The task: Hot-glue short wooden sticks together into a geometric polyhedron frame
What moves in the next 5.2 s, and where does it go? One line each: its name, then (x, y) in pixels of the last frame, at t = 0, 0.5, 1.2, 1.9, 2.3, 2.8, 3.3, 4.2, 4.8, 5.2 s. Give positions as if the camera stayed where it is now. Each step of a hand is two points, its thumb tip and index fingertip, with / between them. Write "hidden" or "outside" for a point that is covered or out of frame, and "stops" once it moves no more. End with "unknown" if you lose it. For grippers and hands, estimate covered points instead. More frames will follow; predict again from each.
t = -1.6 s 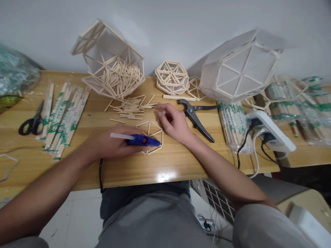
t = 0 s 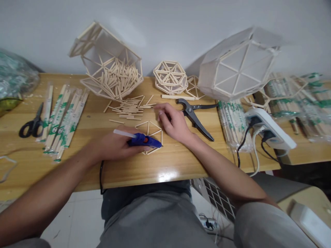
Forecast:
blue hot glue gun: (142, 141) (141, 140) (121, 121) (123, 114) (124, 114) (127, 117) (136, 131) (139, 132) (140, 132) (133, 126)
left hand: (149, 148)/(143, 148) (149, 148)/(142, 148) (128, 130)/(121, 133) (131, 122)/(123, 127) (130, 121)/(124, 125) (133, 124)/(126, 126) (144, 138)/(131, 139) (143, 139)/(133, 138) (145, 138)/(136, 137) unknown
right hand: (159, 111)/(153, 111) (159, 111)/(153, 111) (158, 112)/(156, 113) (155, 117)/(160, 111) (157, 123)/(158, 120) (160, 126)/(158, 127) (161, 125)/(159, 125) (163, 125)/(164, 130) (164, 124)/(164, 128) (164, 112)/(169, 114)

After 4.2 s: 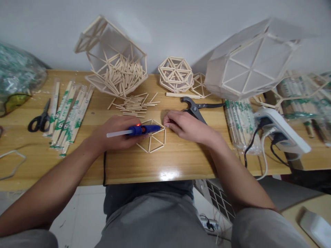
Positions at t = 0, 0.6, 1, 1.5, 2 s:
blue hot glue gun: (142, 130) (143, 130) (136, 124) (126, 115) (121, 115)
right hand: (167, 123)/(167, 128) (167, 122)/(168, 127) (168, 110)/(173, 112) (160, 117)/(165, 115) (158, 121)/(153, 119)

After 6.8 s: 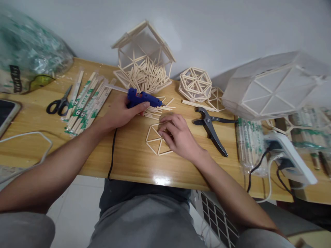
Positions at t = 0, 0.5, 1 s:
right hand: (161, 132)/(159, 133) (176, 118)/(178, 120) (179, 115)/(182, 114)

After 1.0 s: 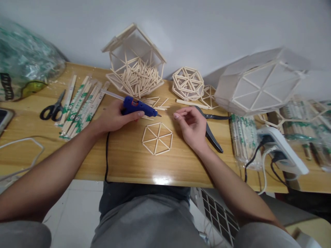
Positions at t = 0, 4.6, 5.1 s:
right hand: (173, 114)/(176, 113) (158, 137)/(153, 132) (147, 154)/(140, 148)

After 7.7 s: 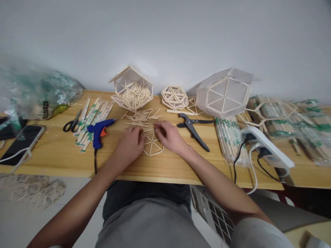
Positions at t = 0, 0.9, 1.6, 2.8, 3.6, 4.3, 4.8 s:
left hand: (143, 135)/(143, 133) (142, 132)/(142, 132) (137, 136)/(140, 134) (136, 139)/(138, 136) (136, 138)/(138, 136) (132, 138)/(133, 133) (131, 138)/(132, 133)
right hand: (156, 131)/(152, 127) (155, 129)/(154, 131) (156, 131)/(154, 132) (155, 126)/(154, 128) (142, 133)/(142, 132) (142, 147)/(139, 146) (140, 145)/(137, 145)

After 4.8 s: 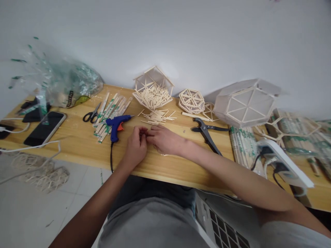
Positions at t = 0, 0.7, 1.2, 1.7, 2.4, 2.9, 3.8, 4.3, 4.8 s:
black-handled cutting pliers: (205, 132) (205, 132) (205, 132) (205, 132) (205, 132) (205, 132) (205, 132) (205, 134) (179, 165)
left hand: (144, 136)/(146, 131) (142, 136)/(144, 132) (143, 136)/(144, 132) (146, 136)/(145, 133) (146, 137)/(144, 133) (145, 137)/(144, 133) (146, 137)/(144, 133) (146, 136)/(144, 134) (166, 183)/(165, 188)
right hand: (152, 144)/(149, 144) (148, 142)/(149, 145) (156, 141)/(151, 142) (163, 153)/(162, 151) (163, 153)/(160, 154) (159, 155)/(159, 156) (183, 148)/(184, 147) (207, 143)/(209, 140) (194, 178)/(183, 185)

